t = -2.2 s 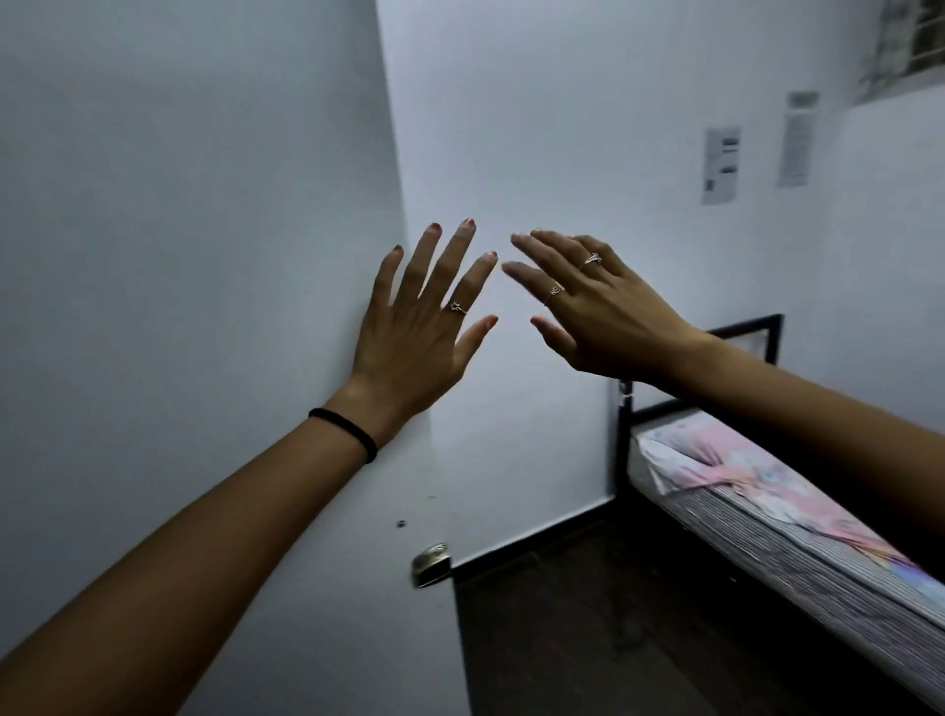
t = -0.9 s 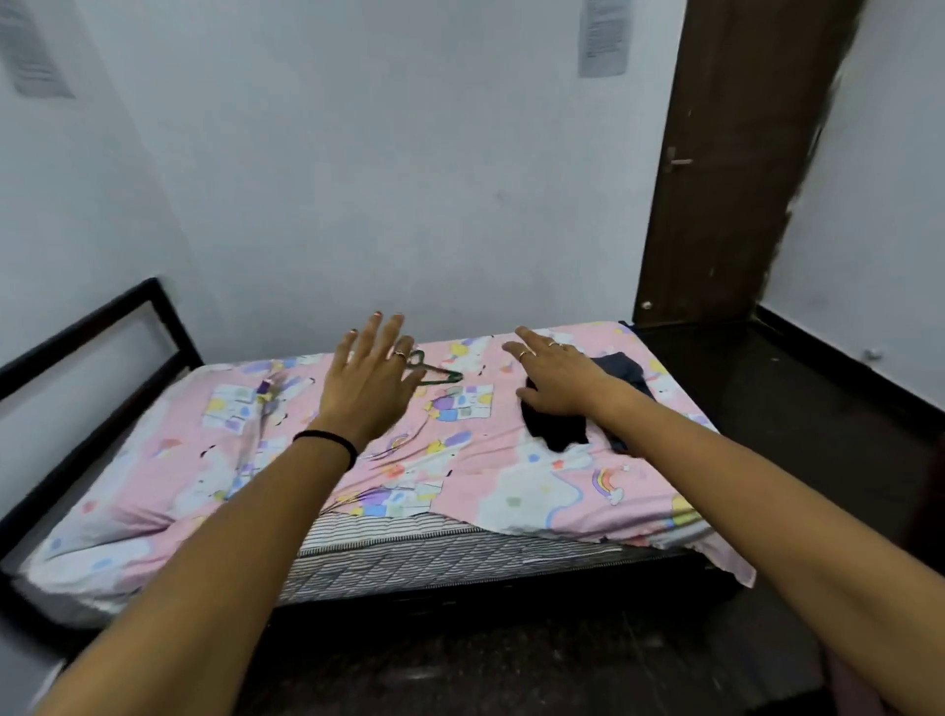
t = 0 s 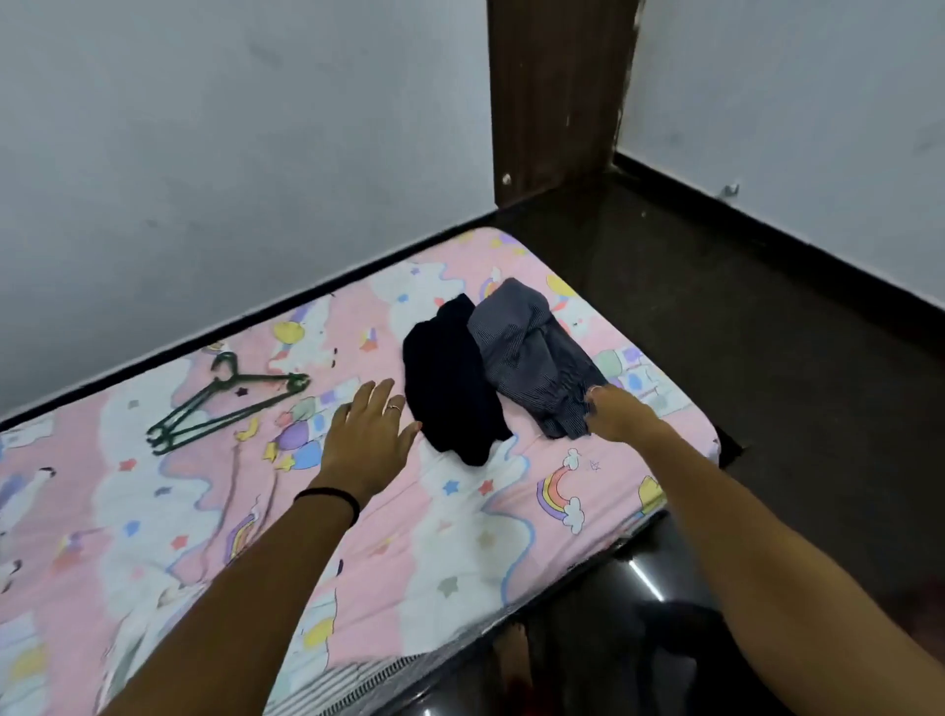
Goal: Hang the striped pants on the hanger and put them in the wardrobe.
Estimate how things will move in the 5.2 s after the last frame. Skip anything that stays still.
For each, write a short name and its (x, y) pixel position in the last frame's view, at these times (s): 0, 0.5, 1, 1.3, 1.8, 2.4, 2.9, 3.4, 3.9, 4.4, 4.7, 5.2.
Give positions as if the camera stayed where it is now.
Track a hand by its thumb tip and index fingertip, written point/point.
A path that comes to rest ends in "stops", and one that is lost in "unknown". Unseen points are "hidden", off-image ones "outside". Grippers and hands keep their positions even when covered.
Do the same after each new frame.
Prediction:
navy striped pants: (534, 356) (534, 356) (531, 344) (520, 329) (494, 202) (393, 74) (322, 4) (356, 124) (299, 262) (300, 292) (384, 282) (411, 48)
left hand: (412, 426)/(395, 403) (436, 397)/(426, 394) (433, 403)/(424, 400) (444, 350)/(436, 346) outside unknown
right hand: (592, 417)/(596, 410) (547, 407)/(551, 418) (532, 391)/(546, 395) (519, 282)/(530, 279) outside unknown

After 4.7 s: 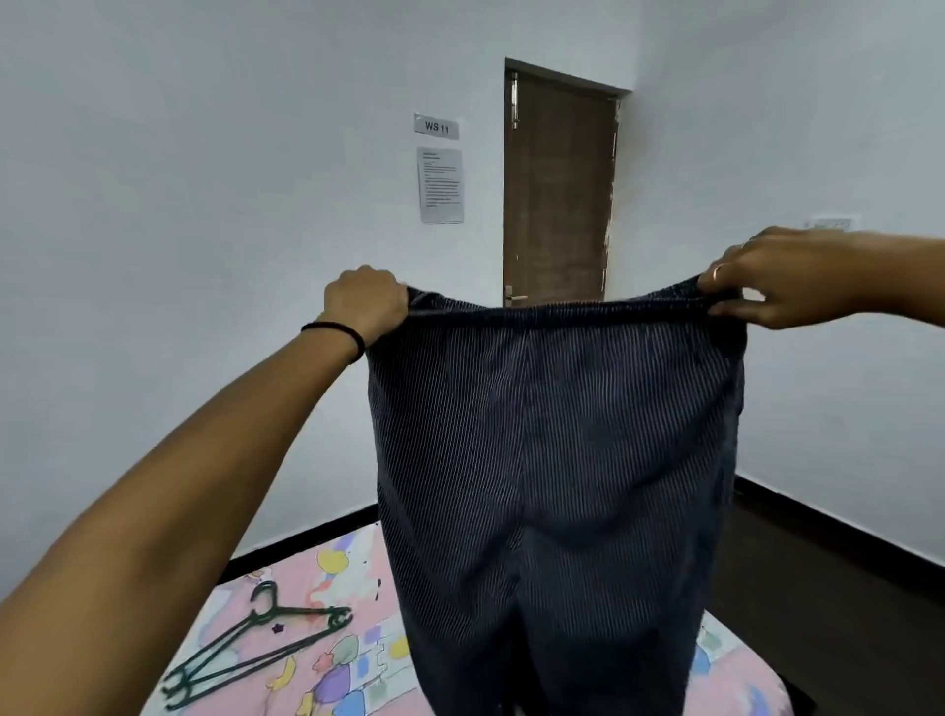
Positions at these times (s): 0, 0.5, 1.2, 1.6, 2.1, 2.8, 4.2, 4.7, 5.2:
navy striped pants: (549, 495) (582, 374) (603, 396) (609, 378) (624, 412) (643, 401) (702, 348) (735, 362) (710, 398)
left hand: (402, 283)/(379, 300) (416, 123)/(395, 121) (450, 216)/(444, 209) (418, 125)/(433, 142) (510, 165)/(486, 155) (686, 56)/(656, 120) (646, 190)/(586, 152) (690, 450)/(658, 425) (586, 394)/(594, 393)
right hand: (711, 313)/(709, 310) (828, 113)/(854, 91) (850, 142)/(852, 106) (937, 91)/(901, 82) (821, 175)/(830, 164) (669, 76)/(654, 91) (695, 33)/(699, 7) outside outside

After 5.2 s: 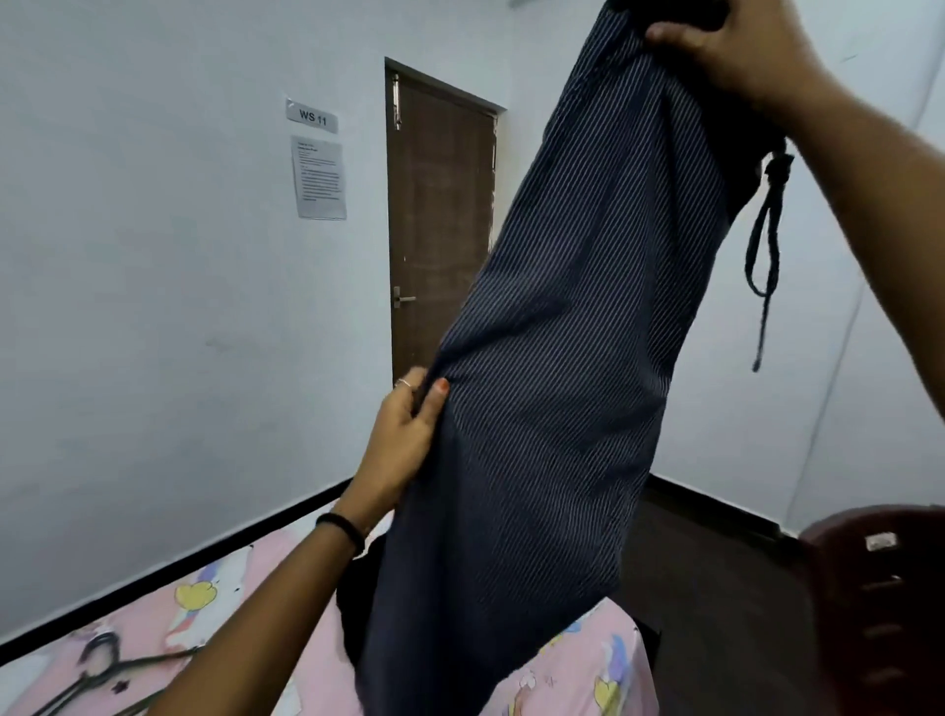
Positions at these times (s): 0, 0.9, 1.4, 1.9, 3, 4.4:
navy striped pants: (554, 376) (565, 530) (407, 595) (385, 557) (425, 555) (469, 547)
left hand: (449, 379)/(458, 378) (497, 358)/(538, 383) (413, 404)/(434, 415) (353, 392)/(375, 399) (405, 389)/(413, 401) (440, 381)/(398, 422)
right hand: (649, 26)/outside (550, 364)/(571, 350) (566, 475)/(551, 534) (498, 454)/(438, 467) (498, 465)/(488, 457) (557, 431)/(554, 430)

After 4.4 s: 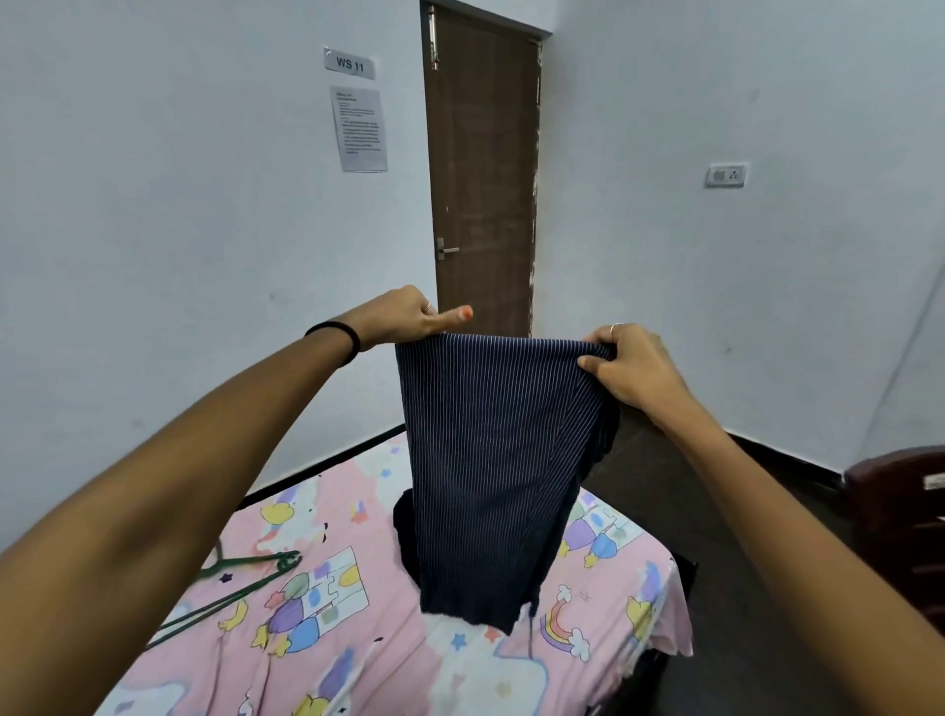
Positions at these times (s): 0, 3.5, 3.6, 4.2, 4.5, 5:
navy striped pants: (499, 458) hidden hidden hidden (327, 421) (326, 486)
green plastic hanger: (219, 586) hidden hidden hidden hidden (194, 321)

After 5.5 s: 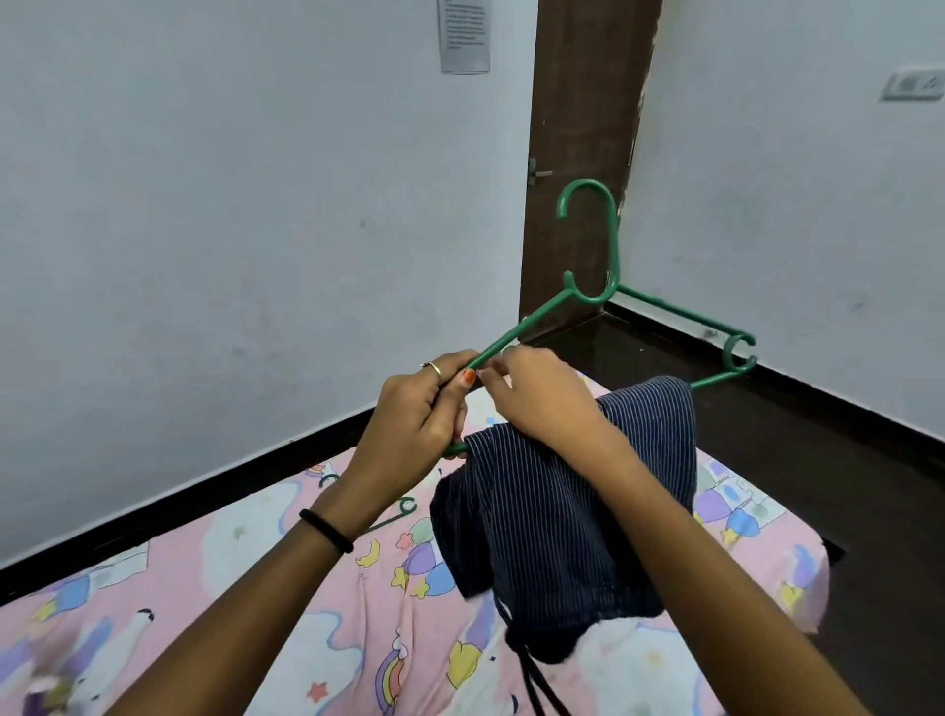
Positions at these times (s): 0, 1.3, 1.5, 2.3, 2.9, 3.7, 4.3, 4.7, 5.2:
navy striped pants: (569, 517) (500, 447) (499, 455) (505, 473) outside hidden hidden hidden hidden
green plastic hanger: (594, 325) (553, 258) (541, 255) (594, 263) (888, 609) hidden hidden hidden hidden
left hand: (463, 369)/(493, 355) (401, 306)/(423, 290) (391, 308)/(402, 287) (428, 316)/(437, 277) (458, 620)/(496, 541) unknown
right hand: (483, 363)/(489, 370) (600, 333)/(596, 354) (580, 326)/(583, 333) (743, 337)/(760, 333) outside unknown

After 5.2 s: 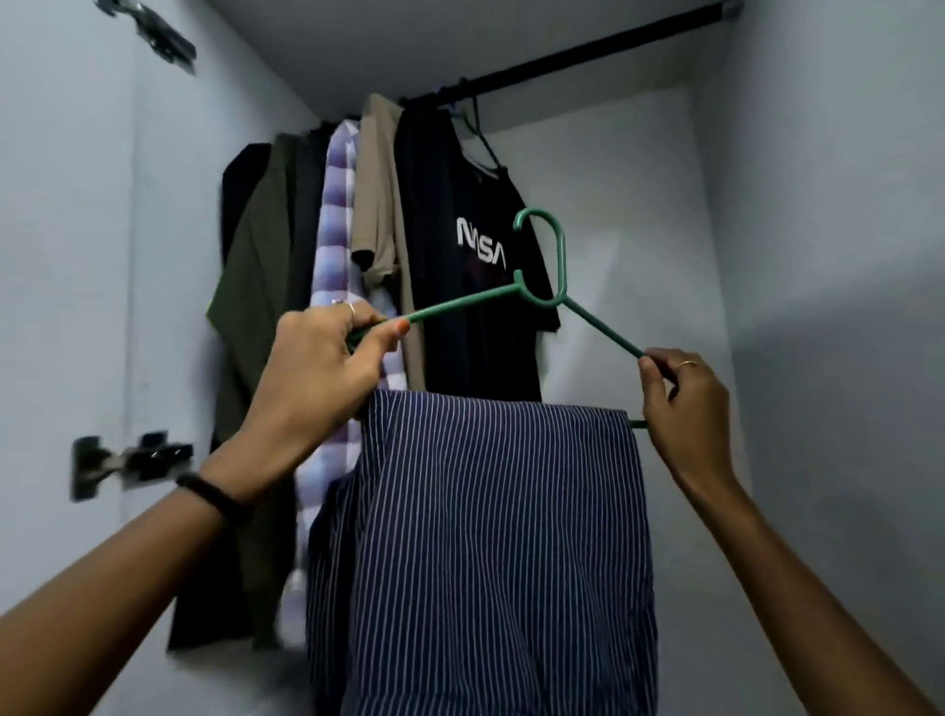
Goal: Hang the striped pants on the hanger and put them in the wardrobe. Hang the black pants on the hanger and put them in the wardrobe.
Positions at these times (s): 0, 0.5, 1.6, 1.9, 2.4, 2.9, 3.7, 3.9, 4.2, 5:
navy striped pants: (495, 554) (526, 343) hidden hidden hidden (518, 256) (518, 256) (518, 256) hidden hidden
green plastic hanger: (534, 328) (559, 229) hidden hidden hidden (519, 171) hidden hidden hidden hidden
left hand: (398, 319)/(396, 338) (506, 192)/(485, 202) unknown

